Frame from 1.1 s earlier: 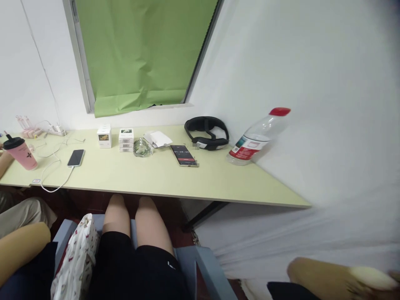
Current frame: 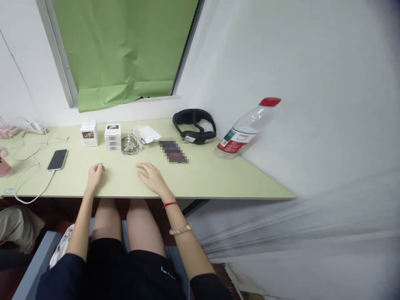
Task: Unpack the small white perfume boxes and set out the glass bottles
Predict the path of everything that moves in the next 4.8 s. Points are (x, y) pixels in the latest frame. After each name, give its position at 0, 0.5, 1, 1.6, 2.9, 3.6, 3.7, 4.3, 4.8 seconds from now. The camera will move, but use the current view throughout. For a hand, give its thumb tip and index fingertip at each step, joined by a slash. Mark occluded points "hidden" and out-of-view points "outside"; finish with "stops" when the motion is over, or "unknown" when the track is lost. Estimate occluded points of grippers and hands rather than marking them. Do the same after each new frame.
clear glass dish: (130, 143) (130, 143) (130, 143) (128, 143) (121, 156) (122, 158) (122, 158) (126, 152) (128, 146)
left hand: (101, 166)/(102, 173) (99, 163)/(101, 170) (118, 163)/(117, 154) (118, 157)/(116, 150) (114, 150)/(115, 158) (115, 150)/(114, 160) (115, 150)/(114, 160) (124, 158)/(120, 157) (122, 153)/(122, 151)
right hand: (138, 172)/(135, 167) (139, 172)/(135, 170) (138, 172)/(134, 169) (127, 148)/(128, 144) (139, 154)/(136, 151) stops

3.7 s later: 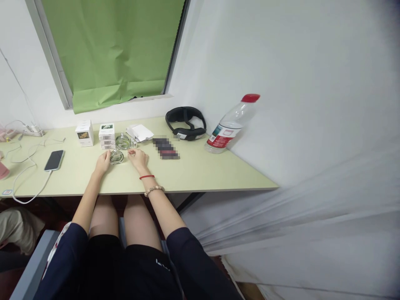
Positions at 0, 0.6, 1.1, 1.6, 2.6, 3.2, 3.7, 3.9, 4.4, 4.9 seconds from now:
small white perfume box with yellow flower picture: (84, 135) (84, 135) (84, 135) (84, 135) (84, 133) (97, 156) (106, 152) (105, 151) (111, 154) (110, 155)
clear glass dish: (116, 157) (121, 151) (123, 145) (123, 142) stops
left hand: (110, 150)/(109, 159) (119, 157)/(115, 156) (117, 152)/(117, 150) (117, 153)/(119, 148) (86, 144)/(85, 134) (100, 158)/(94, 153) (105, 148)/(103, 147) (105, 149)/(104, 148) (112, 158)/(114, 146) (108, 161)/(112, 148)
right hand: (129, 154)/(127, 152) (133, 154)/(128, 151) (131, 154)/(128, 150) (129, 152)/(130, 145) (126, 149)/(130, 143) (124, 151)/(127, 146) (124, 151)/(129, 146) (125, 150)/(129, 146) (118, 148)/(117, 147) (119, 149)/(119, 146)

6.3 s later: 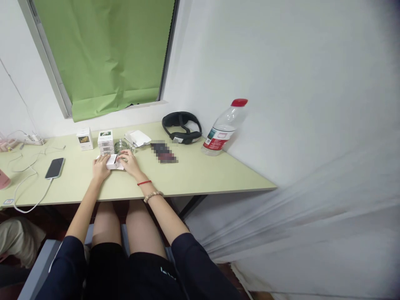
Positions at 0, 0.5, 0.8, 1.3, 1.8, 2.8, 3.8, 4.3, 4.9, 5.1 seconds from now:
small white perfume box with yellow flower picture: (107, 162) (106, 162) (104, 162) (104, 161) (102, 162) (99, 162) (102, 162) stops
left hand: (108, 167)/(110, 156) (113, 166)/(112, 156) (115, 168)/(116, 156) (112, 165)/(114, 152) (111, 165)/(116, 159) (110, 165)/(112, 165) (114, 166)/(112, 156) (116, 169)/(116, 158) stops
right hand: (121, 160)/(117, 161) (115, 163)/(116, 159) (114, 164)/(114, 163) (118, 155)/(118, 156) (115, 162)/(117, 160) (133, 153)/(135, 151) (118, 160)/(120, 161) (115, 164)/(115, 162) (115, 165)/(115, 163) (117, 160)/(118, 159)

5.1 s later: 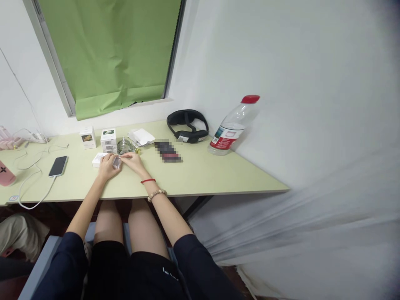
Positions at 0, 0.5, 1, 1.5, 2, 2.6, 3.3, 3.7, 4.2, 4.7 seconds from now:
left hand: (118, 167)/(118, 157) (117, 167)/(117, 158) (117, 167)/(117, 158) (118, 167)/(118, 159) (118, 168)/(117, 159) (119, 168)/(119, 161) (112, 159)/(111, 156) (109, 161)/(111, 159) (112, 160)/(114, 156) (107, 157)/(108, 154)
right hand: (120, 159)/(120, 158) (133, 156)/(133, 154) (135, 159)/(133, 158) (134, 159)/(131, 158) (120, 162)/(120, 163) (116, 165)/(117, 162) (117, 163)/(116, 162) (112, 167)/(113, 165) (113, 165)/(113, 166) (110, 164)/(111, 162)

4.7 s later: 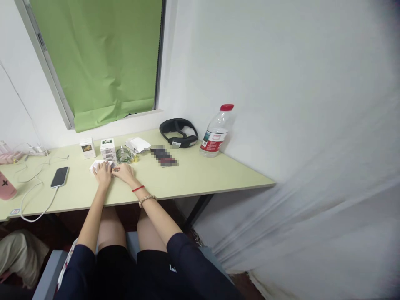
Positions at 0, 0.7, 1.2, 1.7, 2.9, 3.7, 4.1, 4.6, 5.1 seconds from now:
small white perfume box with yellow flower picture: (102, 168) (103, 166) (103, 166) (106, 171) (99, 170) (84, 170) stops
clear glass dish with golden pattern: hidden (112, 168) (114, 168) (116, 173) (113, 174) (123, 168) (122, 172) (119, 169) (123, 171)
left hand: (109, 166)/(110, 162) (105, 165)/(101, 163) (109, 167)/(106, 163) (112, 174)/(112, 169) (112, 173)/(113, 170) (116, 171)/(120, 164) (120, 174)/(121, 167) (121, 178)/(117, 175) (119, 172)/(122, 172)
right hand: (112, 172)/(113, 171) (114, 171)/(115, 169) (114, 173)/(116, 173) (118, 179)/(121, 178) (116, 176)/(122, 174) (125, 165)/(130, 163) (121, 164)/(126, 165) (112, 164)/(118, 168) (105, 175)/(113, 178)

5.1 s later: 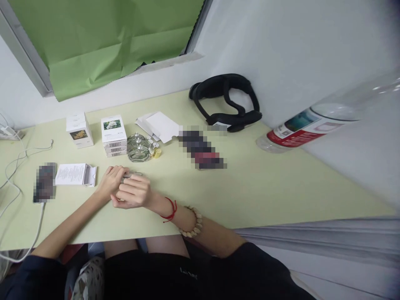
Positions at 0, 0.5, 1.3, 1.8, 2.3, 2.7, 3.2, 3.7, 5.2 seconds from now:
small white perfume box with yellow flower picture: (73, 174) (73, 174) (73, 174) (73, 174) (73, 174) (73, 174) (73, 174) (73, 174) (84, 190)
clear glass dish with golden pattern: (131, 176) (139, 162) (134, 152) (137, 149) (136, 151) (134, 154) (134, 146) (136, 154) (132, 160)
left hand: (126, 178)/(129, 176) (145, 169)/(135, 154) (137, 164)/(129, 146) (130, 161)/(129, 146) (114, 153)/(117, 145) (114, 156)/(115, 145) (129, 169)/(135, 157) (95, 172)/(87, 155) (83, 185)/(86, 180)
right hand: (107, 197)/(121, 199) (107, 194)/(120, 198) (140, 146)/(137, 141) (132, 155)/(130, 141) (129, 156)/(127, 142) (129, 158)/(127, 146) (131, 154)/(131, 136) (134, 158)/(130, 153) (104, 202)/(98, 183)

